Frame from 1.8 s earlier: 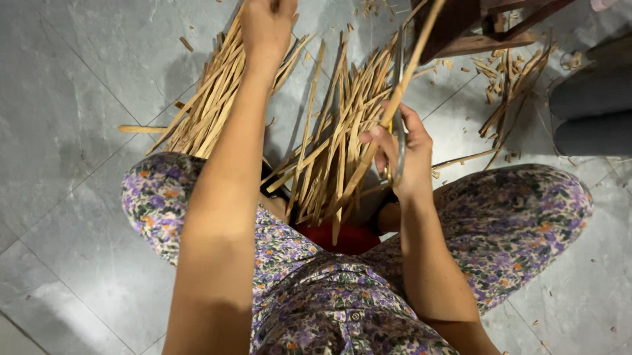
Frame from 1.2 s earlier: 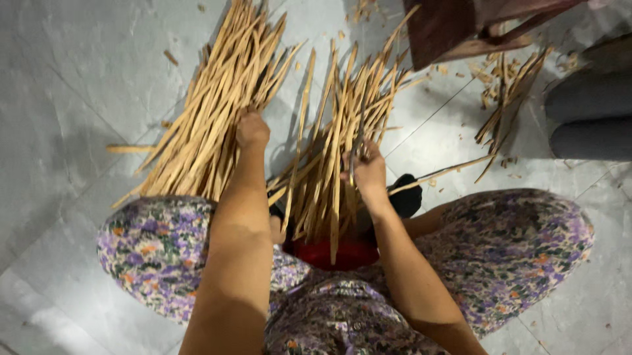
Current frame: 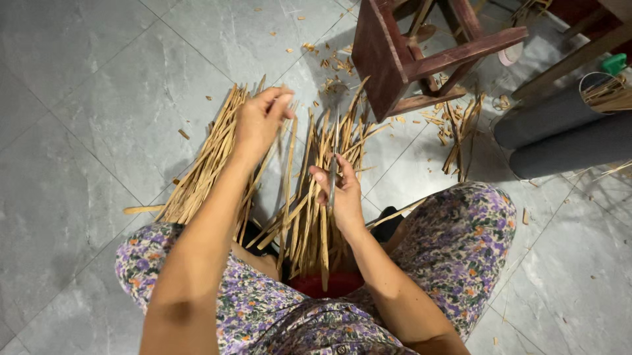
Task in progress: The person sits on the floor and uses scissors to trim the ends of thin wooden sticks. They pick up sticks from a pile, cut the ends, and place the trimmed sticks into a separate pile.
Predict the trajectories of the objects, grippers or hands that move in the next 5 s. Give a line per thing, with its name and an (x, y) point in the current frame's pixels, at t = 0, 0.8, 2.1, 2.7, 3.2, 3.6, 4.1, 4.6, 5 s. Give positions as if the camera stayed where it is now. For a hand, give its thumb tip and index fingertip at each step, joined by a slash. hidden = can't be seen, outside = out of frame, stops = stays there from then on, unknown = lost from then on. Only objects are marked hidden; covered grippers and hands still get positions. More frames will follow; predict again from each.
metal scissors: (333, 173) (340, 187) (365, 178) (371, 171) (347, 172) (340, 183) (335, 179) (333, 182) (309, 208)
thin tan stick: (279, 118) (321, 147) (344, 178) (343, 173) (335, 153) hidden hidden hidden hidden
thin tan stick: hidden hidden hidden hidden hidden (271, 150) (292, 139) (324, 114) (307, 103)
left hand: (287, 98)/(291, 92) (326, 135)/(323, 129) (350, 168)/(348, 163) (350, 157)/(348, 152) (295, 93)/(293, 103) (270, 170)/(268, 166) (295, 143)/(290, 141) (334, 103)/(336, 108) (309, 97)/(319, 106)
right hand: (318, 174)/(331, 155) (325, 184)/(337, 158) (349, 211)/(357, 166) (346, 200)/(361, 166) (330, 180)/(337, 167) (337, 190)/(342, 177) (328, 183)/(337, 170) (319, 183)/(328, 167) (296, 208)/(305, 189)

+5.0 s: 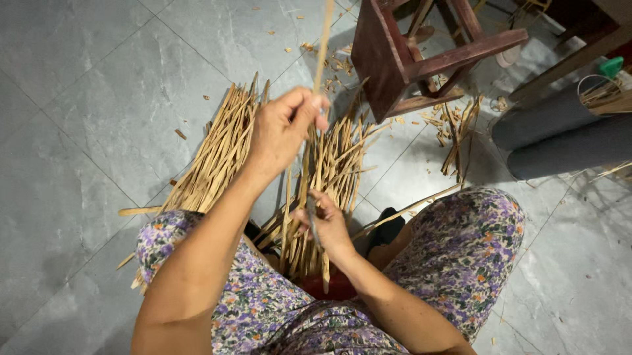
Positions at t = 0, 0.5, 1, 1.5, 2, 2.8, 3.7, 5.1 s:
metal scissors: (312, 210) (388, 169) (396, 167) (372, 168) (340, 177) (328, 195) (328, 173) (373, 162)
thin tan stick: (315, 104) (350, 157) (355, 178) (349, 150) (335, 139) hidden hidden hidden
thin tan stick: hidden hidden hidden hidden hidden (258, 163) (302, 105) (332, 140)
left hand: (318, 98)/(327, 107) (341, 179)/(345, 186) (349, 195)/(349, 202) (347, 165)/(352, 173) (287, 91)/(289, 95) (251, 177)/(248, 176) (309, 117)/(309, 119) (331, 140)/(331, 138)
right hand: (300, 210)/(308, 190) (369, 192)/(379, 157) (379, 194)/(386, 162) (350, 194)/(361, 166) (324, 183)/(328, 172) (318, 198)/(325, 188) (314, 176)/(324, 160) (357, 183)/(364, 153)

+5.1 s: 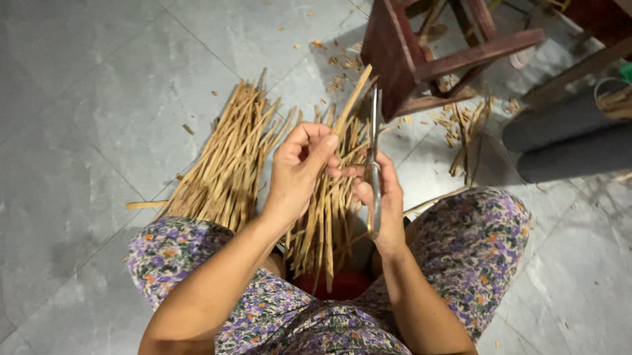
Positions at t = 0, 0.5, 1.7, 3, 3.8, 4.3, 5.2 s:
metal scissors: (373, 163) (389, 164) (364, 166) (342, 182) (332, 175) (358, 173) (368, 171)
thin tan stick: (334, 140) (362, 170) (329, 141) hidden hidden hidden hidden
reddish-brown stick: hidden hidden hidden (265, 166) (317, 146) (320, 165) (343, 182)
left hand: (333, 140)/(333, 138) (360, 171)/(361, 169) (331, 126)/(321, 131) (275, 170)/(269, 176) (320, 133)/(323, 130) (319, 151)/(322, 150) (345, 173)/(349, 170)
right hand: (357, 184)/(365, 154) (372, 196)/(379, 154) (350, 194)/(358, 165) (336, 186)/(342, 171) (316, 189)/(323, 169) (343, 190)/(349, 162) (353, 197)/(362, 159)

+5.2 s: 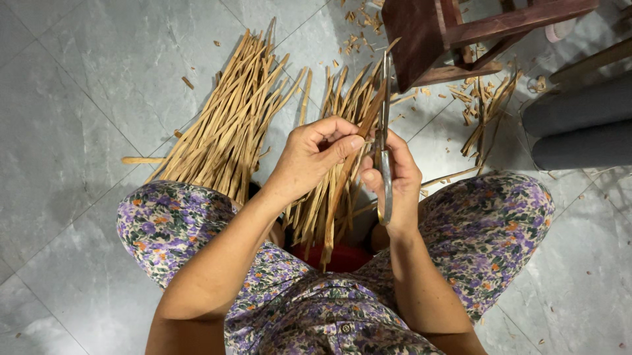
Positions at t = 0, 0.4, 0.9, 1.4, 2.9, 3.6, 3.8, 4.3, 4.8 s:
metal scissors: (383, 143) (384, 141) (358, 150) (342, 158) (337, 161) (331, 156) (314, 170) (391, 144) (398, 150)
reddish-brown stick: (354, 153) (354, 153) (329, 118) (351, 111) hidden hidden hidden hidden hidden
orange-brown stick: hidden hidden hidden hidden (284, 123) (340, 86) (324, 95) (353, 134) (364, 157)
left hand: (357, 143)/(361, 140) (359, 140)/(364, 138) (333, 103)/(332, 98) (291, 87)/(292, 83) (287, 124)/(280, 126) (345, 83)/(347, 72) (329, 61)/(334, 58) (362, 123)/(367, 112) (376, 145)/(384, 131)
right hand: (364, 171)/(376, 130) (360, 168)/(374, 133) (334, 162)/(350, 135) (333, 157)/(337, 143) (327, 160)/(340, 148) (313, 162)/(325, 139) (300, 175)/(311, 150) (370, 182)/(384, 132) (381, 190)/(389, 135)

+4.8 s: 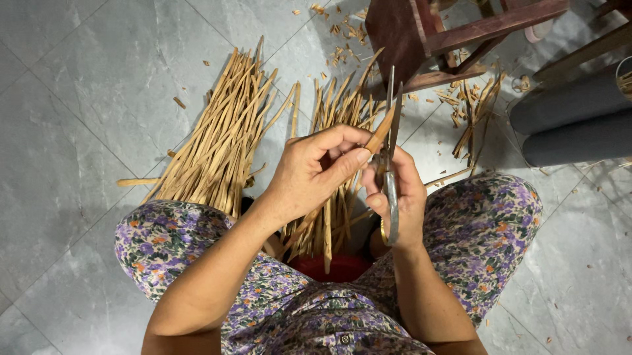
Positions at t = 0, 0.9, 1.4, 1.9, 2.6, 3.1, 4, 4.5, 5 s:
metal scissors: (387, 160) (329, 169) (336, 174) (333, 173) (347, 149) (328, 175) (399, 150) (355, 161) (346, 158)
orange-brown stick: (355, 168) (324, 117) (337, 137) hidden hidden hidden hidden hidden hidden
thin tan stick: hidden hidden hidden (241, 133) (337, 106) (335, 120) (358, 169) (346, 118) (342, 120)
left hand: (365, 156)/(372, 142) (309, 74)/(311, 72) (252, 121)/(247, 113) (249, 134)/(241, 131) (335, 107)/(334, 104) (338, 115)/(338, 103) (368, 159)/(366, 149) (349, 102)/(347, 99) (269, 76)/(268, 78)
right hand: (373, 200)/(378, 144) (311, 178)/(318, 158) (331, 170)/(341, 160) (324, 172)/(333, 163) (332, 156)/(341, 140) (311, 179)/(318, 158) (382, 181)/(388, 141) (333, 180)/(342, 152) (330, 159)/(338, 147)

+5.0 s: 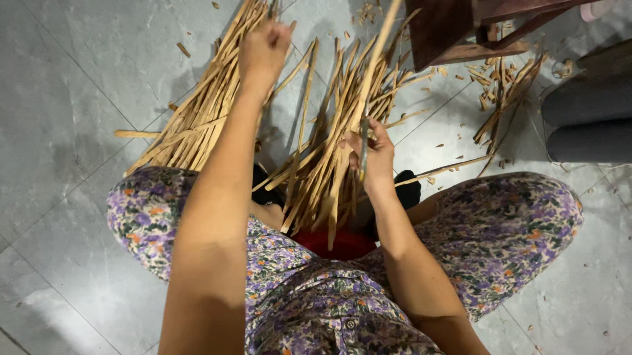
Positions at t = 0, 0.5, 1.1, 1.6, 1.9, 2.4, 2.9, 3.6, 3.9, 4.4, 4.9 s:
metal scissors: (364, 133) (355, 137) (346, 139) (355, 123) (330, 146) (337, 130) (407, 131) (404, 133) (408, 128) (335, 157) (356, 134)
thin tan stick: (365, 89) (355, 101) hidden hidden hidden hidden hidden hidden hidden hidden hidden
thick golden stick: hidden (263, 89) (273, 72) (351, 65) (343, 70) (326, 86) (365, 115) (374, 128) (372, 125) (341, 89) (364, 98)
left hand: (290, 27)/(288, 30) (273, 108)/(265, 88) (279, 70)/(270, 67) (353, 62)/(354, 59) (354, 74)/(358, 65) (343, 52)/(342, 54) (383, 107)/(380, 103) (394, 119)/(393, 110) (391, 114)/(389, 109) (351, 61)/(349, 59) (289, 176)/(286, 178)
right hand: (348, 132)/(358, 119) (347, 146)/(357, 131) (334, 142)/(346, 127) (340, 131)/(352, 110) (315, 151)/(323, 126) (320, 140)/(332, 120) (388, 169)/(393, 115) (384, 160)/(394, 122) (386, 153)/(392, 121) (317, 160)/(326, 134) (351, 138)/(357, 122)

